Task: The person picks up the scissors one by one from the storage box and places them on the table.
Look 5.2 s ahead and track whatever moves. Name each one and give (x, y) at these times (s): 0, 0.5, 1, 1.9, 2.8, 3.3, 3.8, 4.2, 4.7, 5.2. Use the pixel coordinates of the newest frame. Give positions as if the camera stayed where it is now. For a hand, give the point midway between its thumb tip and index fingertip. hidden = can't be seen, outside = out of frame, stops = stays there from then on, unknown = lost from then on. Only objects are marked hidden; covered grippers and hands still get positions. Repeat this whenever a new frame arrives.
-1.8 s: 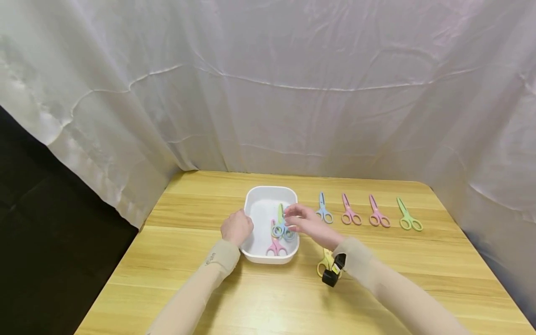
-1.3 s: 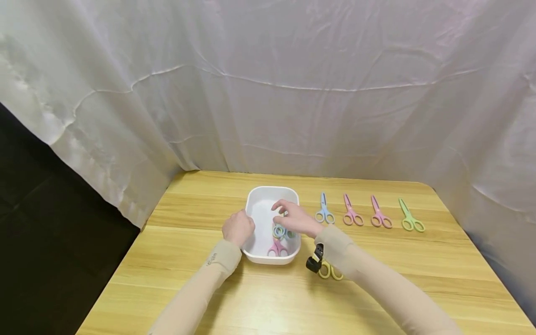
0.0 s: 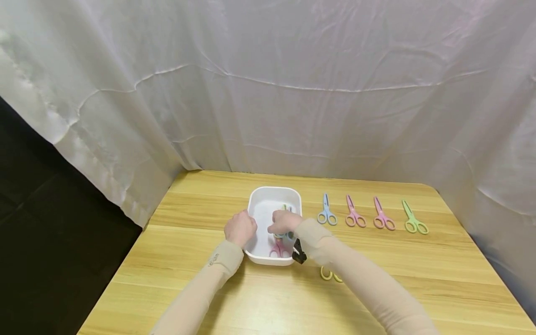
light blue scissors: (289, 223) (283, 225) (282, 224) (279, 224) (280, 225) (280, 226) (279, 224) (278, 222) (278, 221) (278, 215)
light green scissors: (283, 224) (277, 224) (274, 223) stops
right hand: (274, 228) (271, 233) (270, 230) (268, 234) (268, 232) (269, 221) (274, 215) (276, 213) stops

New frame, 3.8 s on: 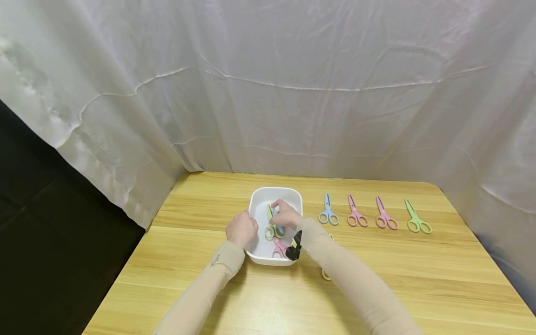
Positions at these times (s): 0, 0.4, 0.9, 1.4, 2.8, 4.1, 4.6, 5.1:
light blue scissors: (279, 224) (278, 222) (278, 221) (278, 215) (281, 205) (303, 213) (314, 219) (325, 227)
right hand: (275, 216) (277, 213) (278, 213) (275, 211) (280, 202) (302, 208) (313, 216) (323, 222)

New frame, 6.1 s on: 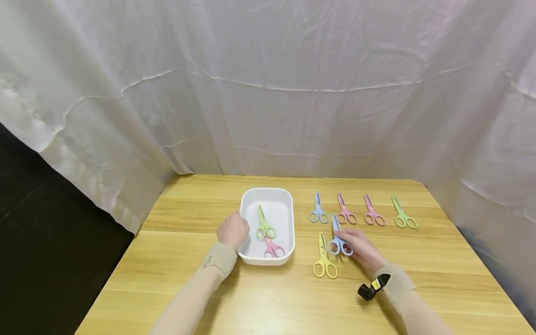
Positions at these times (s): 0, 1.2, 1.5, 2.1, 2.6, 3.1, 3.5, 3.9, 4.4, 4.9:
light blue scissors: (338, 239) (359, 252) (358, 252) (354, 254) stops
right hand: (335, 235) (357, 247) (356, 249) (355, 251) (360, 254) (360, 252) (358, 252) (357, 252) (357, 252) (360, 244)

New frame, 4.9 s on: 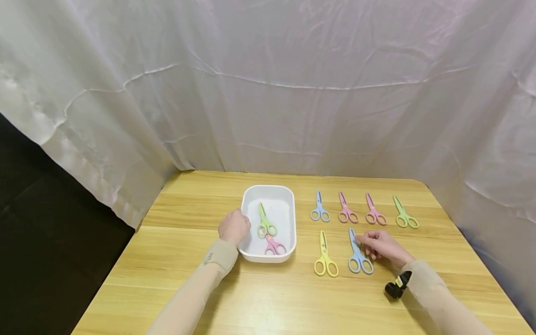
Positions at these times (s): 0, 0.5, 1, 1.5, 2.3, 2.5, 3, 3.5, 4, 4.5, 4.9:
right hand: (361, 243) (358, 235) (346, 230) (323, 226) (281, 216) (274, 210) (263, 199) (259, 200) (259, 207) (259, 213) (260, 217)

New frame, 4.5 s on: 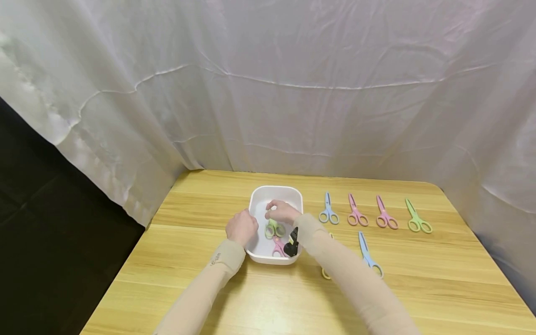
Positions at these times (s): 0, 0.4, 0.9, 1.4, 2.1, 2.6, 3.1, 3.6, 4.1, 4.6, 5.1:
light green scissors: (273, 224) (273, 224) (273, 224) (272, 224) (272, 224) (272, 223) (271, 223) (270, 223) (268, 218) (269, 213) (277, 209)
right hand: (267, 214) (268, 218) (265, 225) (267, 227) (269, 225) (270, 223) (268, 217) (267, 215) (267, 209) (269, 204) (272, 204)

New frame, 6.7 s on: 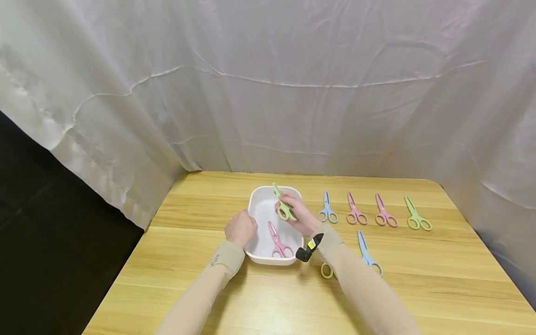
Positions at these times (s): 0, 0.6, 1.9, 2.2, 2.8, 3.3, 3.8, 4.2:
light green scissors: (283, 206) (295, 207) (330, 219) (339, 223) (354, 227) (365, 229) (375, 233) (383, 237)
right hand: (280, 195) (292, 195) (327, 209) (336, 212) (352, 216) (364, 220) (376, 225) (383, 228)

